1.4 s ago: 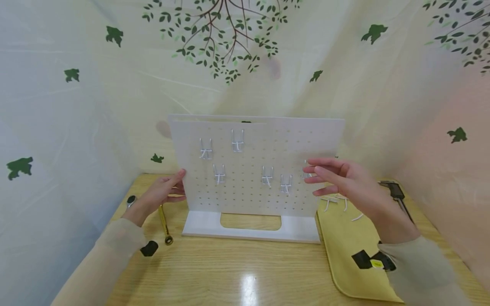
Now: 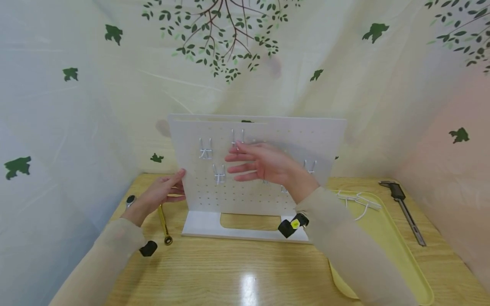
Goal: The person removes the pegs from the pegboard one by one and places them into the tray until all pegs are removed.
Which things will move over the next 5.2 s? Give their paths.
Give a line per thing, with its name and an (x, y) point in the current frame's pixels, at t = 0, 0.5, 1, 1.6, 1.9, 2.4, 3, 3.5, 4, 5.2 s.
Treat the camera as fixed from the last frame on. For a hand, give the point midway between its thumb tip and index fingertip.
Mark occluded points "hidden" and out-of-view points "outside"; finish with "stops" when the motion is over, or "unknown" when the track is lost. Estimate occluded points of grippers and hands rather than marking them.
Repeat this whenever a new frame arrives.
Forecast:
white peg hook: (238, 141) (238, 142) (238, 142) (242, 144) (256, 147) (283, 155) (323, 164) (344, 176) (342, 194) (334, 213)
right hand: (233, 149) (232, 148) (232, 147) (236, 153) (251, 158) (278, 166) (316, 177) (336, 189) (339, 204) (332, 225)

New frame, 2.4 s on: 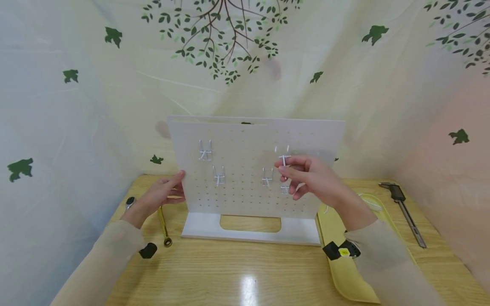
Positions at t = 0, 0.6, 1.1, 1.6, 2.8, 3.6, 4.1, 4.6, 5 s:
white peg hook: (283, 157) (324, 166) (345, 179) (342, 197) (334, 215) (332, 218) stops
right hand: (278, 169) (317, 179) (336, 191) (339, 206) (333, 227) (331, 228) (331, 226) (334, 226) (328, 218)

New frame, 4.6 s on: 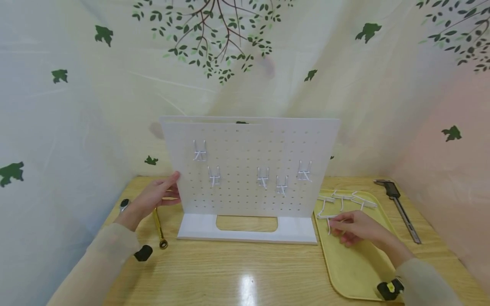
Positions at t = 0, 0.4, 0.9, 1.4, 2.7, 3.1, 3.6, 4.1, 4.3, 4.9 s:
right hand: (330, 224) (324, 217) (286, 202) (245, 178) (192, 159) (192, 158) (192, 157) (193, 157) (193, 157) (194, 161)

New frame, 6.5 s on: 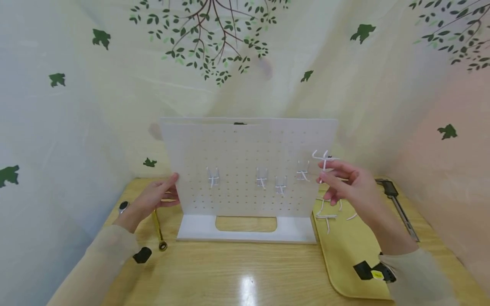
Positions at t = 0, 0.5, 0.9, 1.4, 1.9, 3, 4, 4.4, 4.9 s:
white peg hook: (325, 159) (362, 178) (361, 197) (347, 210) (344, 214) (343, 217) stops
right hand: (319, 172) (359, 190) (360, 204) (346, 220) (343, 222) (346, 226) (325, 188) (307, 180) (301, 180)

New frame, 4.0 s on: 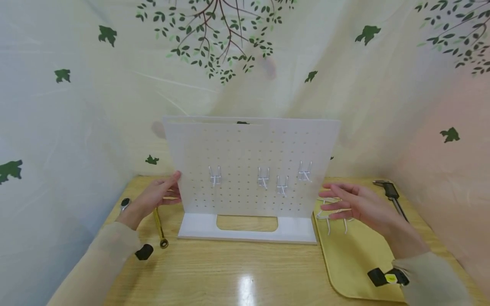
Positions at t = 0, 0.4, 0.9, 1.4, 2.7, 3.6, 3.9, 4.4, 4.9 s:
white peg hook: (305, 173) (305, 173) (305, 173) (305, 173) (340, 170) (371, 195) (374, 205) (374, 214) (372, 219)
right hand: (327, 189) (309, 180) (303, 180) (304, 179) (340, 184) (370, 204) (373, 213) (373, 224) (370, 227)

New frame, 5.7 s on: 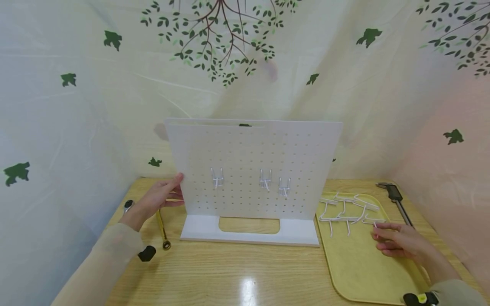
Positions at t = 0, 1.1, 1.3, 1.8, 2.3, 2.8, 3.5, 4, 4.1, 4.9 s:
right hand: (372, 230) (359, 213) (345, 210) (314, 204) (292, 197) (281, 196) (280, 194) (280, 194) (280, 195) (289, 195)

